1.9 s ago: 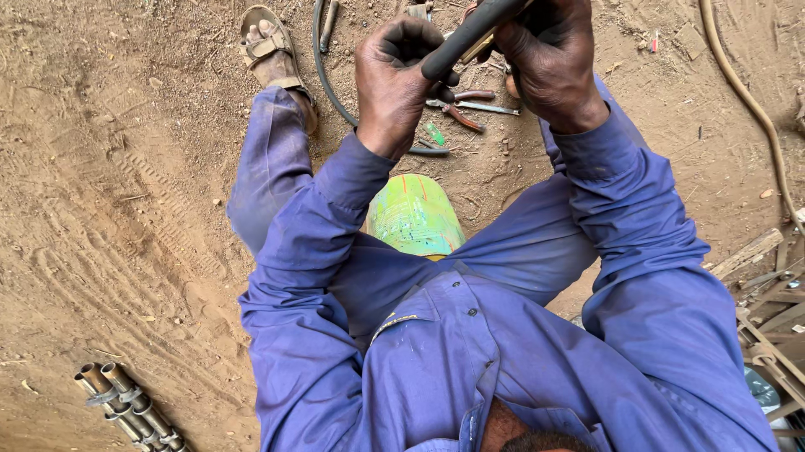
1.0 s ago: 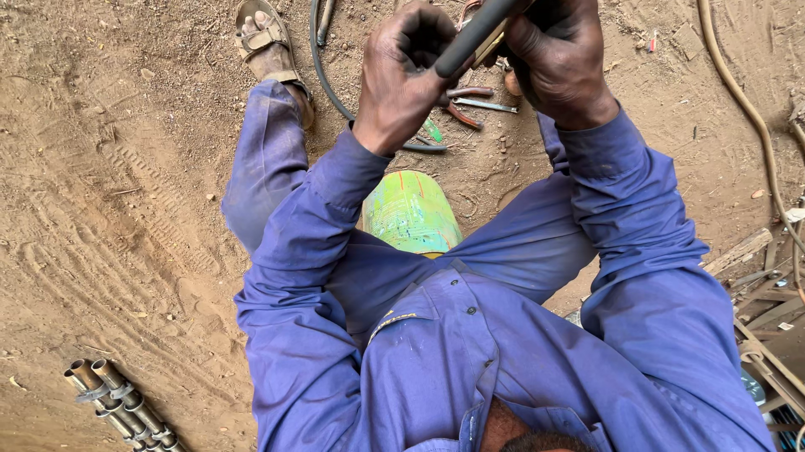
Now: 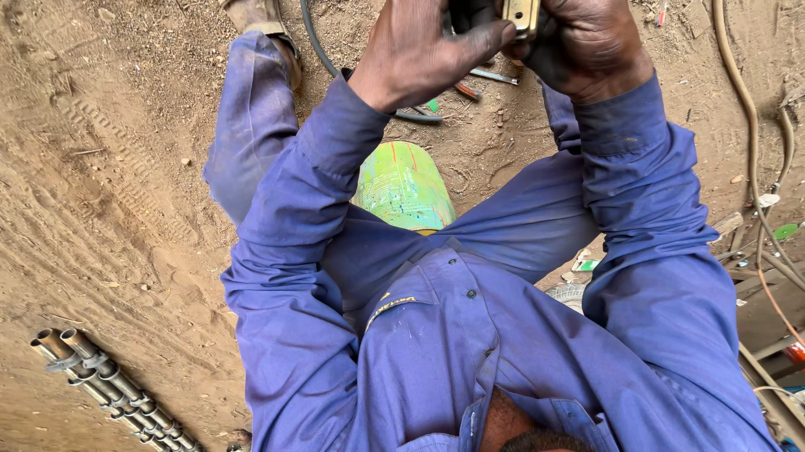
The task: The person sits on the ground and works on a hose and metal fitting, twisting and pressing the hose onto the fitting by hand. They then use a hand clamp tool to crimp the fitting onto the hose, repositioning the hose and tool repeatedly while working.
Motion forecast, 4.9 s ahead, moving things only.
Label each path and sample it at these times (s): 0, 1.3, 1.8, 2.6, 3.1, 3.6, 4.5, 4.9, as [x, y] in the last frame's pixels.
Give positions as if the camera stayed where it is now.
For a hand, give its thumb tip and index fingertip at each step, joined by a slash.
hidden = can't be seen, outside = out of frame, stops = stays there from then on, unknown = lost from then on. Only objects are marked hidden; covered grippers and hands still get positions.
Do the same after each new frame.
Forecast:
left hand: [502, 36]/[481, 17] [516, 35]/[507, 21] unknown
right hand: outside [537, 15]/[527, 18] outside/[519, 12] outside/[534, 12] outside/[535, 17] [538, 15]/[541, 31] outside/[523, 11] outside/[526, 11]

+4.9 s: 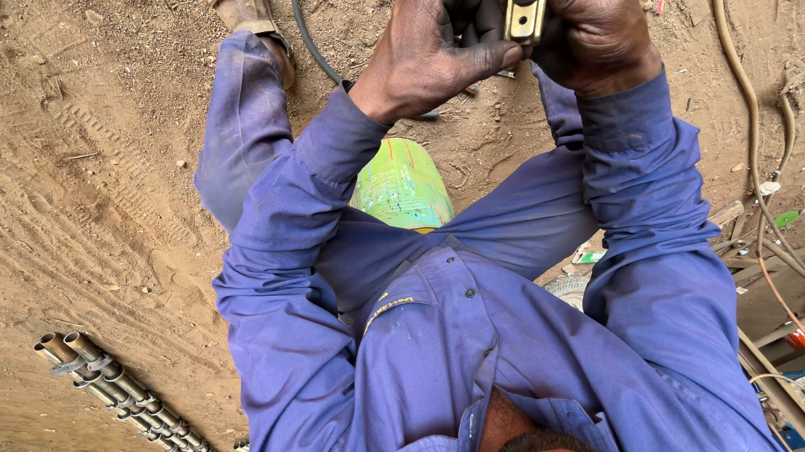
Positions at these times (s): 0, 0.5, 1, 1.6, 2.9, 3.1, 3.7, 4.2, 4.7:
left hand: [516, 52]/[500, 26] [508, 40]/[488, 33] [502, 46]/[482, 42] [502, 47]/[486, 34] [504, 42]/[483, 32] [499, 41]/[482, 19] [487, 12]/[482, 8] [508, 42]/[511, 16] [515, 43]/[500, 12]

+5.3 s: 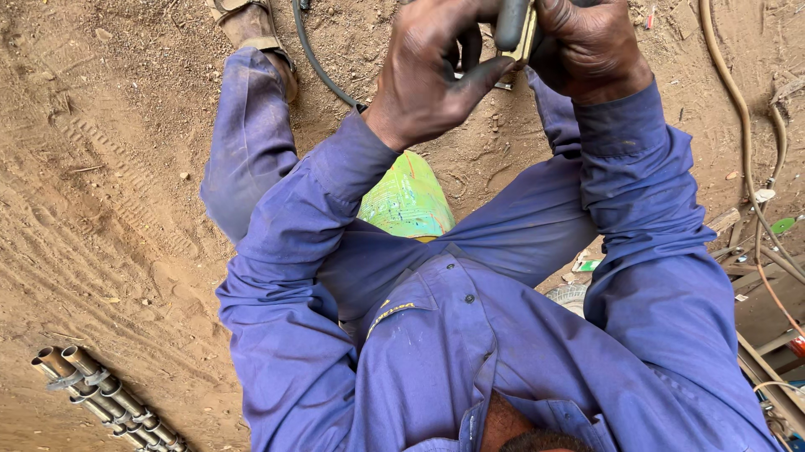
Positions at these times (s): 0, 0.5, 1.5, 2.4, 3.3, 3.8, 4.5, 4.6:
brass clamp tool with black lever: [517, 28] [513, 31] [532, 45] [517, 27] [499, 21] [485, 11] stops
left hand: [512, 57]/[506, 18] [491, 9]/[497, 5] [521, 28]/[509, 22] [491, 7]/[490, 16] outside/[473, 14] outside stops
right hand: outside/[525, 6] outside/[521, 17] [546, 17]/[517, 25] outside/[509, 23] outside/[495, 19] outside/[477, 6] outside outside

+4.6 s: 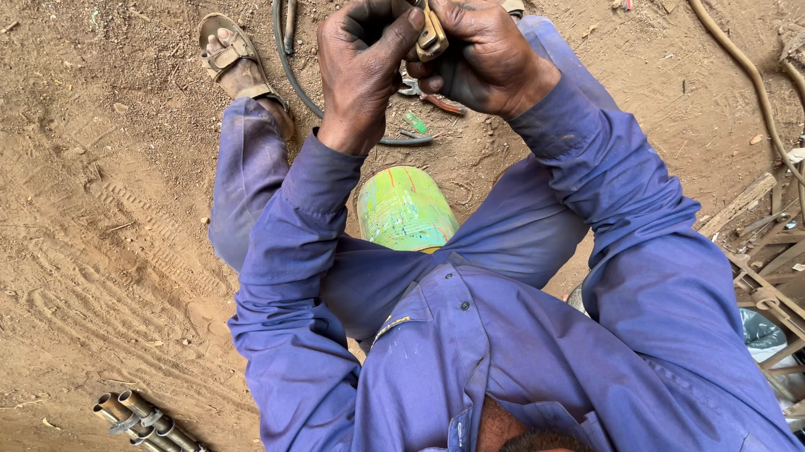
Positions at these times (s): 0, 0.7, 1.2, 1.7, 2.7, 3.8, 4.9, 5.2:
brass clamp tool with black lever: [430, 31] [426, 30] [411, 26] [417, 39] [373, 33] [224, 16] [271, 19] [283, 15]
black hose-like cable: [307, 103] [307, 103] [307, 103] [307, 103] [307, 103] [307, 103] [408, 83] [411, 82]
left hand: [417, 14]/[417, 23] [411, 8]/[408, 15] [397, 4]/[395, 10] [400, 22]/[394, 5] [370, 18]/[352, 12] [258, 12]/outside [271, 12]/[252, 8] [279, 8]/outside
right hand: outside/[421, 25] outside/[426, 30] outside/[399, 21] [426, 1]/[406, 30] [444, 6]/[437, 21] [416, 97]/[417, 108] [401, 70]/[398, 55] [401, 56]/[406, 47]

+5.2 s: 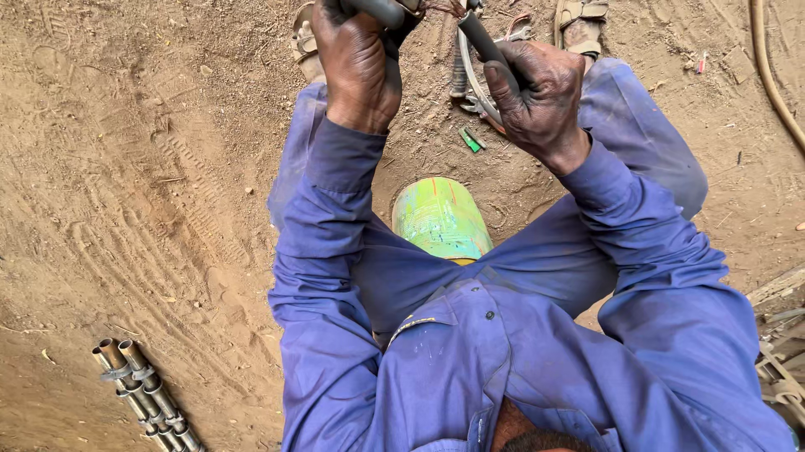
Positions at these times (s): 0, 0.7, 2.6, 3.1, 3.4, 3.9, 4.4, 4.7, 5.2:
brass clamp tool with black lever: [384, 10] [395, 13] hidden [400, 25] [396, 21] [410, 24] [498, 72] [491, 47] [510, 53]
black hose-like cable: [488, 88] [481, 91] [492, 123] [463, 160] [451, 159] [469, 164] stops
right hand: [484, 64]/[487, 59] [477, 63]/[480, 50] [500, 57]/[506, 71] [517, 119]/[525, 126] [506, 147]/[511, 159] [436, 91]/[453, 103] [509, 70]/[507, 75] [489, 98]/[512, 53] [506, 81]/[519, 60]

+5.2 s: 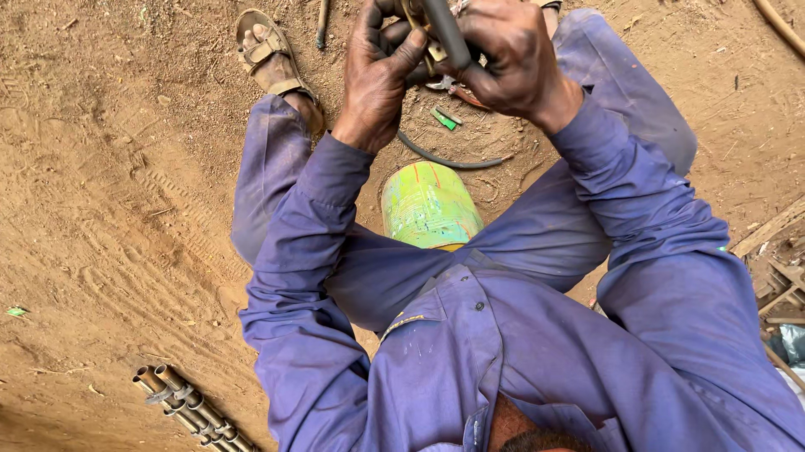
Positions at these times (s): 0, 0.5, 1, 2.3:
brass clamp tool with black lever: [438, 31] [401, 31] [390, 22] [424, 43]
left hand: [420, 29]/[413, 6] [409, 25]/outside [400, 14]/outside [439, 53]/[427, 12]
right hand: [439, 62]/[448, 37] [442, 39]/[447, 29] [440, 68]/[459, 59] [438, 71]/[437, 49]

